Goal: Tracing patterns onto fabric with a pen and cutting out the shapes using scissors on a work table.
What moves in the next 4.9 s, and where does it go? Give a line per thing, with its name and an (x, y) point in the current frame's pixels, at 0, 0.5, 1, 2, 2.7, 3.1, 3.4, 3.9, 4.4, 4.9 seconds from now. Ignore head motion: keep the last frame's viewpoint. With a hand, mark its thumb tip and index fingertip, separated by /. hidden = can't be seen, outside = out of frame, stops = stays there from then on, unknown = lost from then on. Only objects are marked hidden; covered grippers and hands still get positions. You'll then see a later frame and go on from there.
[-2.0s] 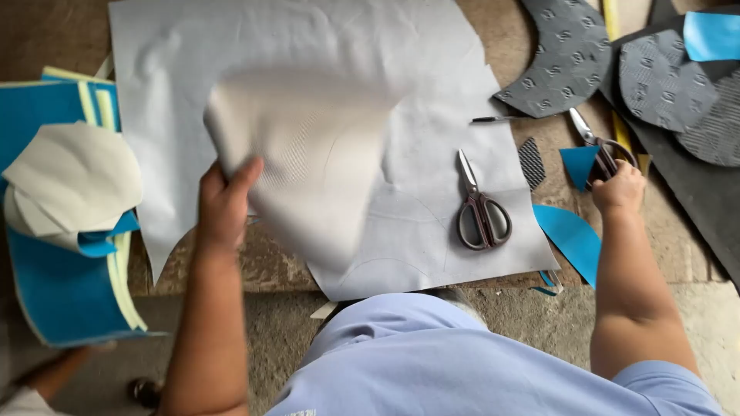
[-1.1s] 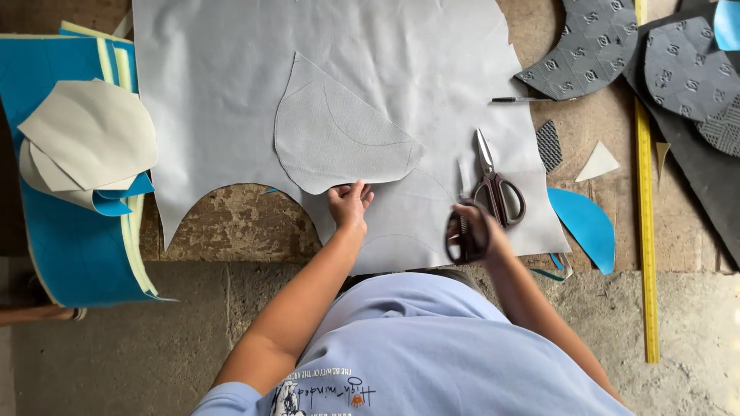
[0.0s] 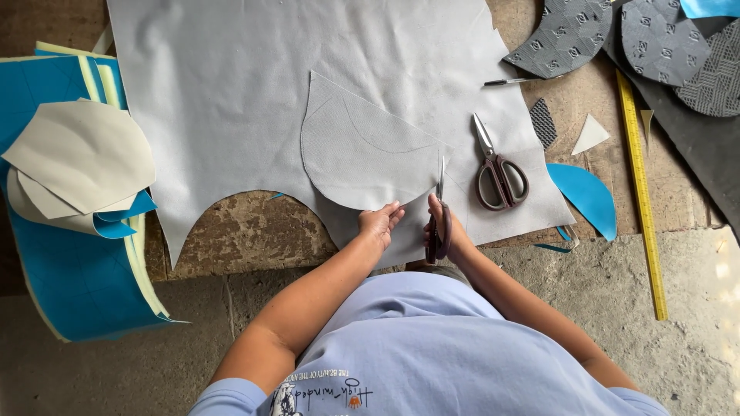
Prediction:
large dark-handled shears: (439, 217) (443, 218) (447, 212) (463, 259) (435, 234) (438, 228) (443, 219) (467, 208) (479, 198) (459, 212)
gray curved fabric piece: (364, 150) (367, 150) (367, 159) (351, 187) (358, 188) (361, 190) (364, 193) (395, 182) (399, 179) (363, 168)
left hand: (397, 202)/(389, 207) (399, 205)/(388, 209) (395, 218)/(381, 221) (421, 223)/(425, 195) (417, 209)/(418, 202) (419, 214)/(420, 212) (422, 220)/(421, 220) (349, 163)/(329, 144) (360, 161)/(351, 158) (354, 190)/(344, 184)
right hand: (431, 193)/(428, 212) (435, 195)/(431, 217) (438, 188)/(435, 210) (450, 258)/(449, 267) (419, 219)/(423, 232) (423, 210)/(426, 224) (425, 204)/(429, 223) (465, 187)/(459, 206) (487, 180)/(467, 194) (456, 198)/(445, 208)

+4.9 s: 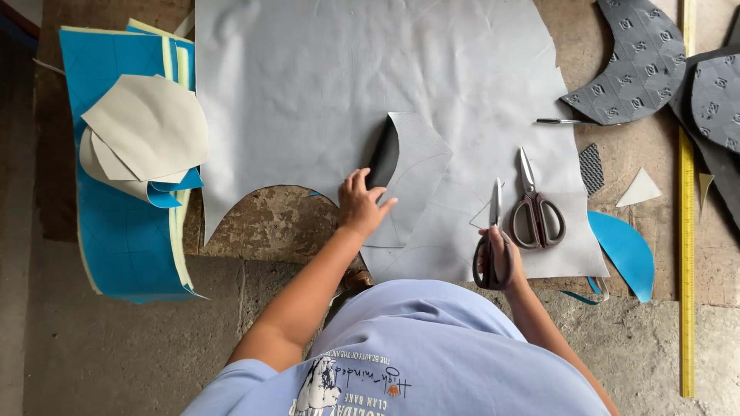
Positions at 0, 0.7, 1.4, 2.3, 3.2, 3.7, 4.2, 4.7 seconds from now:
large dark-handled shears: (494, 240) (471, 257) (471, 261) (473, 264) (457, 253) (456, 258) (453, 259) (461, 247)
gray curved fabric piece: (405, 179) (416, 186) (404, 161) (407, 134) (409, 131) (402, 185) (411, 185) (430, 144)
left hand: (391, 199)/(383, 192) (390, 194)/(379, 161) (384, 175)/(374, 153) (393, 170)/(367, 150) (390, 184)/(356, 138) (362, 174)/(340, 157) (392, 193)/(384, 182) (398, 196)/(387, 158)
right hand: (493, 226)/(479, 233) (455, 257)/(458, 259) (458, 270)/(452, 256) (465, 298)/(451, 256) (444, 271)/(441, 255) (438, 252)/(443, 265) (438, 256)/(441, 266) (453, 279)/(443, 235)

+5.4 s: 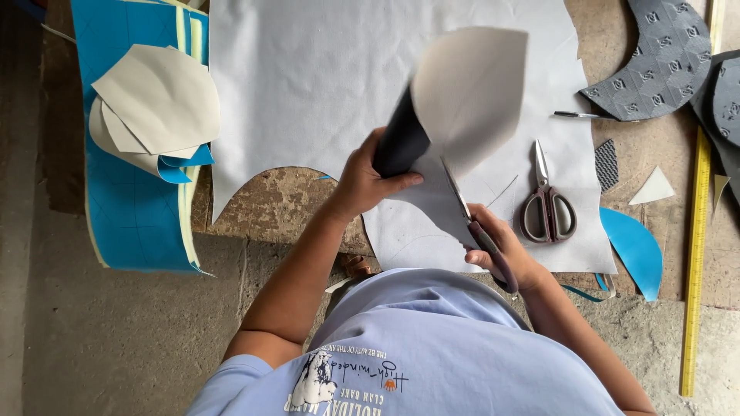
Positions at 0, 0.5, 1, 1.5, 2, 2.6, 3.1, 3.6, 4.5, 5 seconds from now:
large dark-handled shears: (478, 231) (479, 227) (479, 220) (479, 214) (480, 207) (468, 193) (452, 178) (537, 224) (592, 212) (669, 233)
gray curved fabric piece: (457, 116) (468, 122) (457, 131) (447, 147) (450, 162) (430, 178) (356, 160) (151, 105) (163, 119) (163, 119)
small maroon-handled scissors: (546, 200) (546, 200) (546, 200) (546, 200) (546, 200) (546, 200) (546, 200) (546, 200) (546, 200) (672, 205)
half-moon gray and black fabric offcut: hidden hidden hidden hidden hidden hidden (390, 101) (390, 101) (476, 82) (608, 199)
left hand: (415, 179)/(402, 138) (432, 191)/(422, 147) (437, 197)/(424, 151) (448, 213)/(433, 165) (455, 224)/(445, 180) (430, 230)/(423, 189) (341, 184)/(314, 135) (142, 127)/(101, 109) (423, 119)/(418, 94) (564, 260)/(589, 233)
right hand: (464, 258)/(455, 214) (461, 252)/(456, 202) (468, 235)/(459, 209) (467, 229)/(452, 193) (473, 211)/(460, 183) (460, 190)/(449, 178) (457, 160)/(439, 163) (519, 212)/(549, 212) (587, 229)/(611, 216) (649, 223)/(679, 223)

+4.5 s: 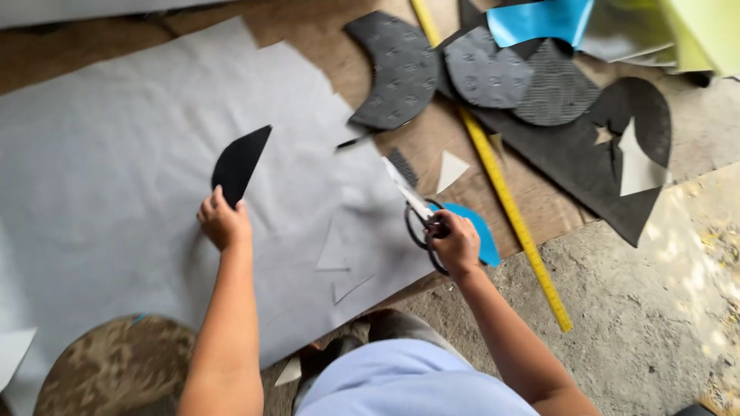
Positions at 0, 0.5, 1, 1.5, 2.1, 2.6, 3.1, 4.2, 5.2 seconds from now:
large dark-handled shears: (421, 216) (487, 204) (429, 205) (476, 204) (430, 340) (407, 365) (375, 347) (387, 308) (385, 271)
large gray fabric sheet: (191, 214) (191, 214) (191, 214) (191, 214) (191, 214) (238, 249) (238, 248) (232, 244) (275, 212)
small maroon-handled scissors: (416, 208) (485, 175) stops
half-moon gray and black fabric offcut: (238, 165) (411, 209) (425, 217) stops
larger gray triangular fabric scrap: (333, 251) (333, 251) (333, 251) (333, 251) (389, 310) (397, 289) (397, 289) hidden hidden
small gray triangular fabric scrap: (347, 288) (347, 288) (347, 288) (347, 288) (448, 301) (440, 336) (440, 336) (440, 336) hidden
black textured trapezoid template: (402, 168) (402, 168) (411, 163) (440, 164) stops
left hand: (239, 204)/(216, 186) (425, 267)/(429, 235) (335, 288)/(316, 266) (337, 281)/(312, 257) (389, 324)/(395, 316) (352, 310)/(352, 306) (351, 312)/(353, 306) (355, 312)/(344, 311) (369, 275)/(363, 278)
right hand: (427, 231)/(435, 214) (470, 203)/(490, 191) (407, 206)/(419, 196) (461, 192)/(466, 208) (417, 349)/(415, 339) (391, 364)/(388, 364) (365, 330)/(363, 335) (370, 297)/(373, 305) (367, 274)/(374, 276)

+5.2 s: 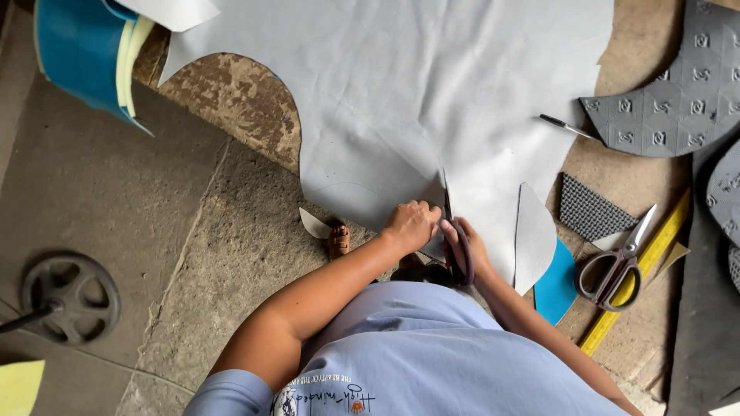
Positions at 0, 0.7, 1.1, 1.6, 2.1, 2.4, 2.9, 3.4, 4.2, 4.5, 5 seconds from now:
large dark-handled shears: (453, 235) (462, 199) (459, 182) (454, 152) (439, 125) (428, 114) (391, 103) (360, 104) (352, 138) (436, 145) (524, 151)
gray curved fabric piece: hidden hidden hidden hidden (380, 183) (380, 174) (383, 175) (379, 176) (379, 178) (438, 179) (460, 208)
large gray fabric sheet: (428, 104) (418, 91) (430, 83) (438, 75) (415, 30) (409, 24) (407, 23) (393, 23) (390, 26) (410, 26) (423, 11)
left hand: (435, 224)/(429, 220) (431, 225)/(432, 216) (432, 225)/(430, 220) (431, 224)/(426, 222) (438, 226)/(434, 219) (441, 227)/(437, 219) (442, 229)/(439, 219) (443, 228)/(439, 218) (445, 222)/(441, 215) (503, 229)/(503, 225) (458, 176)/(461, 141)
right hand: (441, 222)/(440, 229) (443, 192)/(448, 197) (442, 177)/(444, 182) (434, 162)/(439, 158) (427, 142)/(431, 135) (416, 132)/(416, 124) (382, 128)/(382, 116) (357, 134)/(355, 121) (348, 160)/(341, 144) (427, 161)/(419, 145) (512, 138)/(500, 135)

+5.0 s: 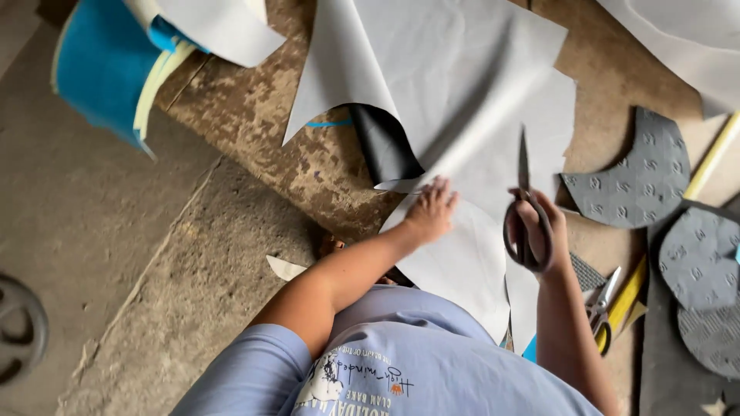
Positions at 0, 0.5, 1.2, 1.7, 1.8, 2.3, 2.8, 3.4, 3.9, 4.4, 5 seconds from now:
large dark-handled shears: (526, 210) (508, 274) (461, 259) (449, 256) (451, 260) (458, 257) (456, 259) (452, 253) (445, 242) (435, 236) (470, 250)
gray curved fabric piece: (451, 254) (468, 184) (423, 161) (414, 170) (416, 147) (388, 90) (392, 100) (414, 100) (414, 99) (398, 92) (410, 116)
left hand: (450, 224)/(455, 194) (429, 159)/(424, 140) (398, 162)/(391, 140) (390, 181)/(375, 160) (390, 171)/(385, 154) (383, 136)/(350, 94) (378, 152)/(348, 115) (397, 175)/(361, 120) (394, 185)/(358, 124) (394, 191)/(361, 133) (348, 149)/(332, 97)
right hand: (518, 198)/(504, 194) (504, 260)/(497, 255) (443, 254)/(449, 245) (434, 258)/(433, 249) (433, 266)/(428, 258) (453, 292)/(434, 254) (447, 297)/(431, 250) (434, 285)/(428, 231) (424, 277)/(422, 223) (410, 262)/(410, 209) (445, 276)/(444, 232)

